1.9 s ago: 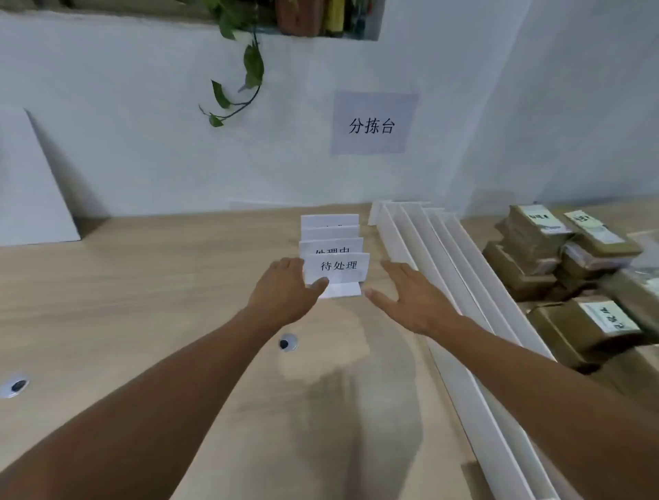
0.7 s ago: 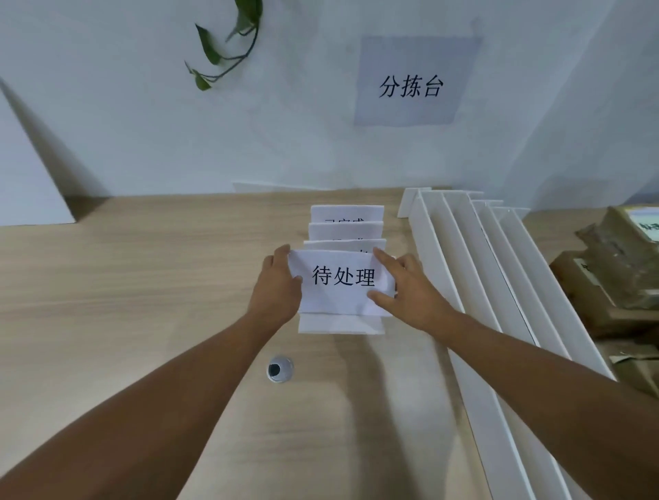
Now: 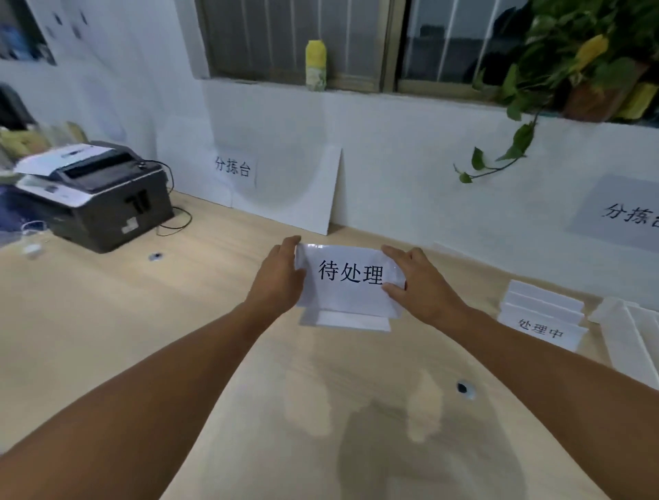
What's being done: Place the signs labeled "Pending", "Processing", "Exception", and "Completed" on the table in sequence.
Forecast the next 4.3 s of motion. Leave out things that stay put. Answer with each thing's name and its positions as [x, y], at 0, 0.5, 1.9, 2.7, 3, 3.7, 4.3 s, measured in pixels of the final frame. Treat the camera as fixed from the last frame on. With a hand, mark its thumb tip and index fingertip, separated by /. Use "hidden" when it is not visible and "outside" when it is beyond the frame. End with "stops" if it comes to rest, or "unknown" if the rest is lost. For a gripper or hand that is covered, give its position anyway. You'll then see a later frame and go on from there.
white Pending sign (待处理): [348, 280] [113, 268] [202, 231] [212, 241] stops
left hand: [298, 267]/[296, 236] [43, 260]/[41, 230] [182, 222]/[185, 214] [191, 220]/[194, 210] [196, 211]/[209, 203] [307, 364]/[345, 321] [557, 404]/[545, 362]
right hand: [385, 283]/[384, 245] [143, 262]/[142, 224] [212, 231]/[214, 222] [213, 227]/[227, 219] [210, 220]/[231, 213] [309, 420]/[377, 398] [631, 485]/outside

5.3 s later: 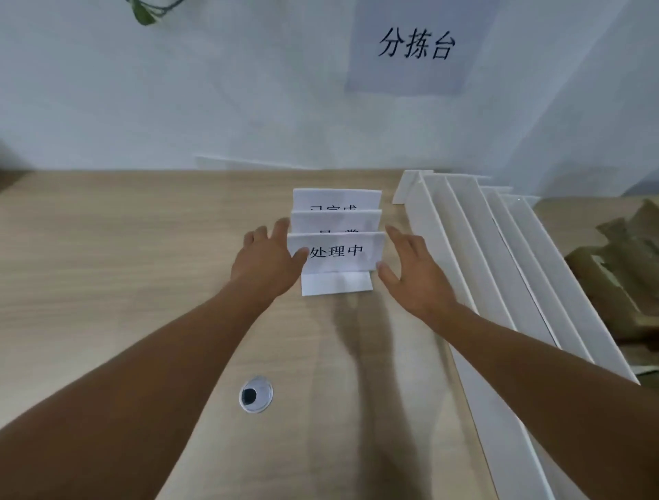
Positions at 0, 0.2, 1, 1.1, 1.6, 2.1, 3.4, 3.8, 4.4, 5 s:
white Processing sign (处理中): [336, 254] [338, 253] [122, 361] outside hidden outside outside outside stops
left hand: [304, 248]/[282, 219] [314, 256]/[293, 226] outside outside unknown
right hand: [381, 263]/[391, 227] [366, 265]/[375, 225] [194, 373]/[178, 261] [43, 450]/outside unknown

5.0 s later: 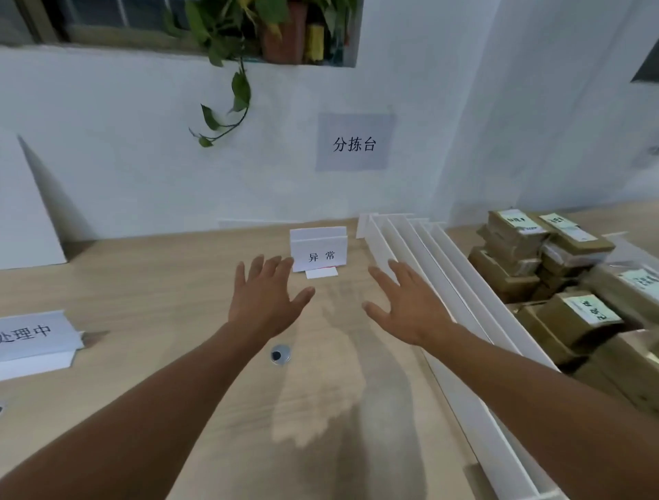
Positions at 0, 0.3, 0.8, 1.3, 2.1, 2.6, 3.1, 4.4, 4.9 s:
white Exception sign (异常): [320, 254] [320, 254] [321, 253] [325, 257] [211, 295] [219, 300] [224, 311] stops
white Completed sign (已完成): [318, 233] [318, 233] [318, 233] [318, 233] [318, 233] [318, 233] [318, 233] [332, 250] [344, 292]
left hand: [309, 284]/[288, 255] [323, 259]/[304, 239] [311, 249]/[293, 231] [312, 250]/[299, 231] [159, 299]/[162, 274] [176, 303]/[181, 284] [203, 300]/[186, 282] [316, 254]/[303, 235] [327, 298]/[313, 276]
right hand: [366, 300]/[374, 262] [370, 269]/[377, 241] [345, 251]/[349, 228] [344, 256]/[349, 233] [251, 287]/[234, 254] [252, 293]/[238, 269] [258, 299]/[256, 264] [354, 259]/[351, 230] [368, 304]/[364, 270]

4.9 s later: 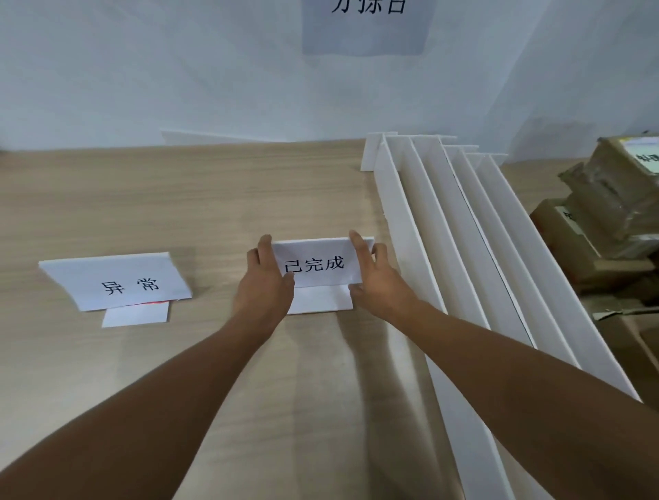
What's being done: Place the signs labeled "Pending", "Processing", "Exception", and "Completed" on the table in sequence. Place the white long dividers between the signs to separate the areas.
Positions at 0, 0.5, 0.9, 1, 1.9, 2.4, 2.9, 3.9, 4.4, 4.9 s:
long white divider: [427, 294] [427, 294] [427, 294] [477, 387] [425, 374] [205, 432] [195, 435] [191, 425] [191, 373] [191, 373]
long white divider: [456, 283] [456, 283] [456, 283] [606, 439] [580, 393] [507, 432] [420, 426] [430, 421] [429, 399] [429, 399]
long white divider: [490, 278] [490, 278] [490, 278] [490, 278] [490, 278] [490, 278] [490, 278] [490, 278] [490, 278] [504, 386]
long white divider: [523, 278] [523, 278] [523, 278] [523, 278] [523, 278] [523, 278] [523, 278] [523, 278] [523, 278] [510, 370]
left hand: [286, 273]/[265, 235] [334, 284]/[299, 240] [530, 406]/[468, 347] [529, 420]/[472, 371] [454, 446]/[446, 441] outside outside outside/[150, 475] outside/[516, 400] outside/[556, 444]
right hand: [354, 285]/[353, 230] [412, 304]/[429, 240] [575, 427]/[593, 368] [545, 433]/[561, 396] [592, 442]/[567, 393] [519, 470]/[518, 451] [435, 466]/[442, 451] [434, 460]/[460, 446] outside outside

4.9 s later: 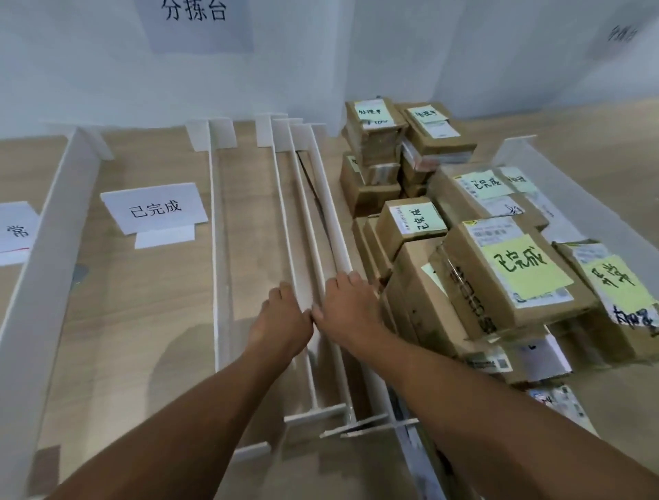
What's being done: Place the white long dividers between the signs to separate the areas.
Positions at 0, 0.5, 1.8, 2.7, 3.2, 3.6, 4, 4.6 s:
long white divider: [293, 273] [288, 284] [171, 238] [116, 254] outside outside outside outside
long white divider: [321, 273] [329, 282] [292, 241] [254, 234] [15, 268] outside outside outside
left hand: [309, 305]/[284, 284] [287, 315]/[286, 310] [145, 279]/[147, 279] [91, 289]/[91, 289] outside outside outside outside
right hand: [309, 299]/[330, 290] [340, 310]/[338, 311] [298, 250]/[310, 261] [257, 245]/[263, 256] outside outside outside outside

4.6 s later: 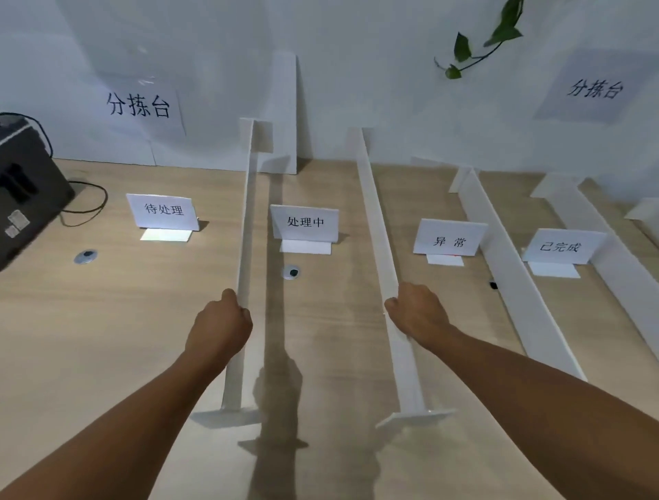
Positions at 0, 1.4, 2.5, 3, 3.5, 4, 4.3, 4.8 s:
long white divider: [389, 287] [367, 279] stops
long white divider: [649, 214] [649, 214] [649, 214] [649, 214] outside outside outside [485, 484]
left hand: [236, 307]/[231, 311] [274, 298]/[254, 266] outside outside outside outside outside outside
right hand: [395, 301]/[402, 307] [387, 304]/[411, 298] outside outside outside outside outside outside

